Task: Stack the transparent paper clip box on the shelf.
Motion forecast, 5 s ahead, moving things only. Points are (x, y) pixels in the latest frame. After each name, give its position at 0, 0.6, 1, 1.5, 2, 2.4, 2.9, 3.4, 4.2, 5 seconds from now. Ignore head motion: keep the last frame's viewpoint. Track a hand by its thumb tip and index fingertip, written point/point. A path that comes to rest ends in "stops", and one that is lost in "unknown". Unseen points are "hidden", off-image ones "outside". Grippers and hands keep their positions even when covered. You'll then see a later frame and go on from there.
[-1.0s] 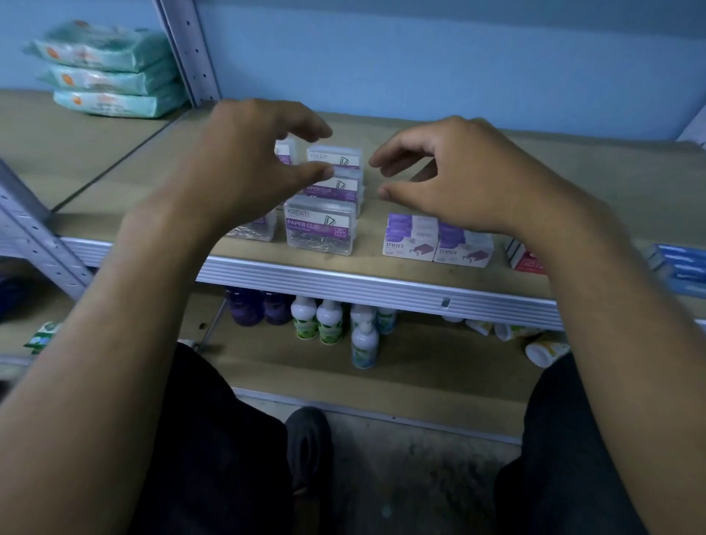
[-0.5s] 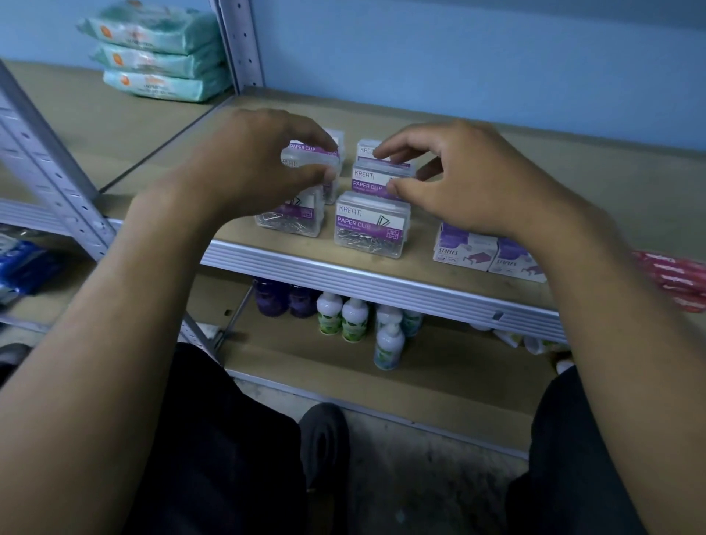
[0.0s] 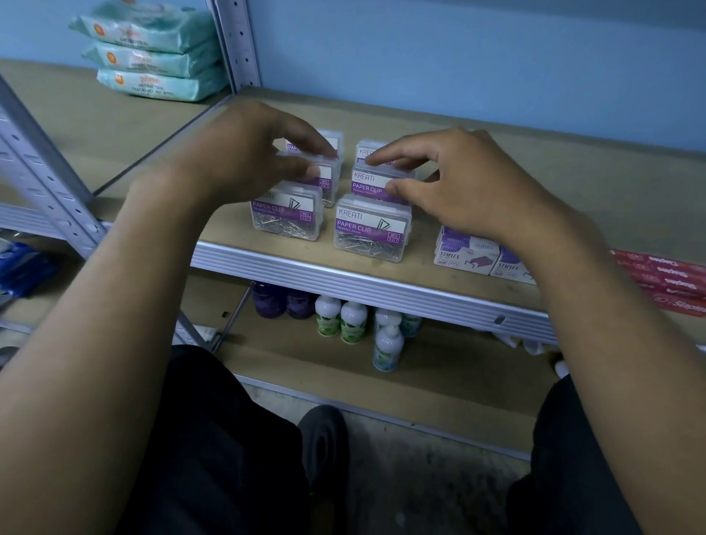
transparent paper clip box with purple label: (309, 176) (298, 187) (298, 194) (302, 188) stops
transparent paper clip box with purple label: (321, 147) (321, 147) (321, 147) (321, 147) (321, 147) (321, 147) (321, 147) (316, 152) (313, 164) (311, 171)
transparent paper clip box with purple label: (377, 156) (377, 156) (377, 156) (377, 156) (377, 156) (377, 156) (377, 156) (384, 163) (376, 175) (378, 183)
left hand: (317, 167)/(336, 149) (299, 171)/(322, 159) (328, 180)/(335, 166) (301, 227)/(337, 167) (315, 235)/(341, 176) (339, 145)/(337, 118) (329, 134)/(333, 117) (315, 145)/(325, 128) (306, 147)/(323, 137) (323, 197)/(343, 157)
right hand: (385, 185)/(366, 157) (390, 188)/(366, 171) (391, 176)/(368, 177) (365, 239)/(359, 178) (353, 241)/(349, 180) (358, 173)/(368, 133) (390, 164)/(376, 131) (397, 162)/(381, 144) (403, 164)/(375, 147) (361, 225)/(364, 164)

